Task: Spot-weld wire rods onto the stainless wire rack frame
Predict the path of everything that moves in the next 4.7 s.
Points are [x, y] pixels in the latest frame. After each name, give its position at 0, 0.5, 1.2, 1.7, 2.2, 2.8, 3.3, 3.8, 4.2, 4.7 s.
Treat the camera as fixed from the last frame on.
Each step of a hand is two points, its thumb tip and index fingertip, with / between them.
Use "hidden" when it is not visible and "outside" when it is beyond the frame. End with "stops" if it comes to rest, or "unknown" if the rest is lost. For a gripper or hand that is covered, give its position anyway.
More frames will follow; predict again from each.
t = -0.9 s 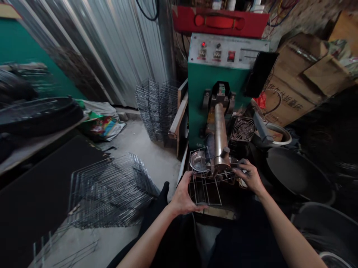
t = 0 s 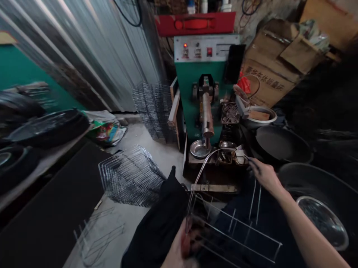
stainless wire rack frame: [227, 216] [220, 217] [220, 212] [221, 207] [221, 206] [218, 207] [226, 208] [209, 183] [199, 168] [198, 167]
left hand: [191, 267]/[194, 219] [204, 167]/[204, 166] [200, 156]/[199, 160] [198, 153]/[196, 156] stops
right hand: [250, 165]/[246, 160] [229, 168]/[226, 165] [222, 158]/[221, 157] [219, 152]/[220, 154] [219, 152]/[220, 153] [221, 154]/[223, 157] [271, 186]/[264, 184] [305, 217]/[306, 220] [309, 209]/[315, 212] [223, 158]/[219, 157]

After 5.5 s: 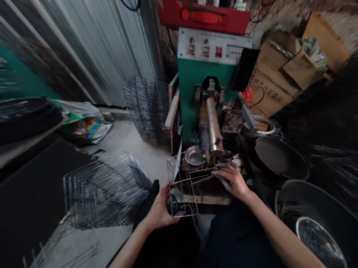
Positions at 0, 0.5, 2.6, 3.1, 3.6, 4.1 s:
stainless wire rack frame: [193, 181] [192, 177] [187, 177] [186, 180] [189, 174] [195, 171]
left hand: [181, 212]/[172, 183] [179, 207]/[171, 180] [177, 221]/[161, 180] [176, 223]/[163, 184] [172, 219]/[159, 174] [181, 215]/[166, 169]
right hand: [217, 176]/[211, 172] [214, 172]/[210, 169] [226, 209]/[227, 211] [254, 200]/[252, 198] [302, 243]/[311, 247] [286, 211]/[283, 209]

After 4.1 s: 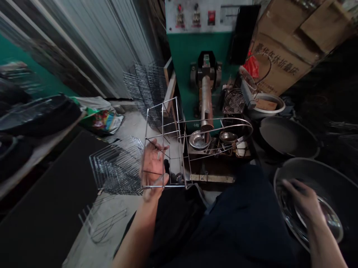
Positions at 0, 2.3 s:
stainless wire rack frame: [182, 143] [178, 130]
thin bent wire rod: [285, 190] [209, 144]
right hand: [280, 184]/[279, 183] [217, 146]/[213, 147]

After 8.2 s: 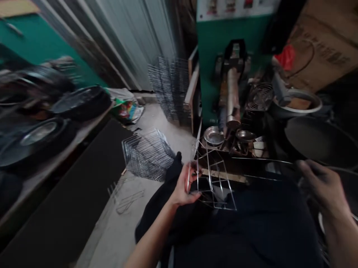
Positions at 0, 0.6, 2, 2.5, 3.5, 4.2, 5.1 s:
stainless wire rack frame: [215, 173] [215, 163] [221, 148] [222, 143] [223, 140] [223, 142] [219, 142]
thin bent wire rod: hidden [250, 160] [237, 147] [236, 143] [238, 140] [237, 141] hidden
left hand: [200, 194]/[194, 163] [205, 189]/[201, 157] [210, 170]/[206, 144] [210, 164]/[206, 139] [211, 160]/[206, 136] [212, 158]/[208, 134] [212, 157]/[206, 141]

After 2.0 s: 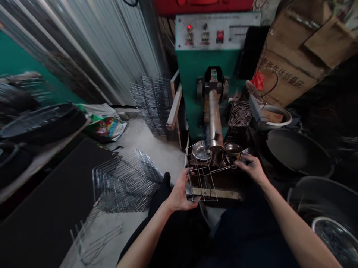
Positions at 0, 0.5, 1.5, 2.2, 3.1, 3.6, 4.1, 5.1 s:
stainless wire rack frame: [208, 171] [209, 165] [210, 161] [211, 163] [206, 162] [207, 162] [207, 179] [213, 183]
thin bent wire rod: [225, 167] [224, 163] [225, 159] [224, 161] hidden hidden hidden hidden
thin bent wire rod: hidden hidden hidden hidden hidden hidden outside [227, 171]
left hand: [198, 198]/[191, 169] [198, 190]/[192, 163] [200, 184]/[192, 158] [200, 182]/[194, 156] [201, 180]/[193, 162] [202, 180]/[195, 159] [199, 202]/[194, 177] [201, 210]/[193, 180]
right hand: [234, 162]/[246, 167] [233, 158]/[244, 164] [233, 154]/[243, 159] [233, 153]/[243, 158] [302, 234]/[294, 227] [298, 231]/[296, 224] outside [238, 165]/[250, 170]

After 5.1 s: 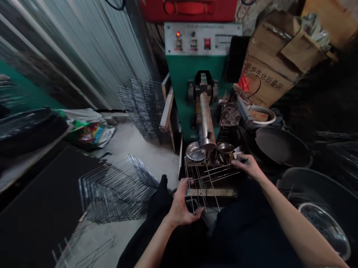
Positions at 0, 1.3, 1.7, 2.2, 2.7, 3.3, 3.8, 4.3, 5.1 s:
stainless wire rack frame: [208, 181] [207, 172] [207, 170] [213, 205] [208, 190] [207, 174] [206, 172] [207, 170] [207, 166]
left hand: [199, 208]/[189, 179] [200, 193]/[189, 167] [199, 191]/[191, 166] [176, 205]/[179, 177] [196, 227]/[187, 188] [199, 203]/[191, 175] [199, 196]/[190, 170] [199, 193]/[191, 167] [200, 190]/[191, 167]
right hand: [231, 161]/[242, 166] [230, 153]/[240, 157] [230, 151]/[240, 156] [238, 179]/[238, 176] [236, 182]/[235, 180] [229, 159]/[236, 163] [228, 156]/[234, 159] unknown

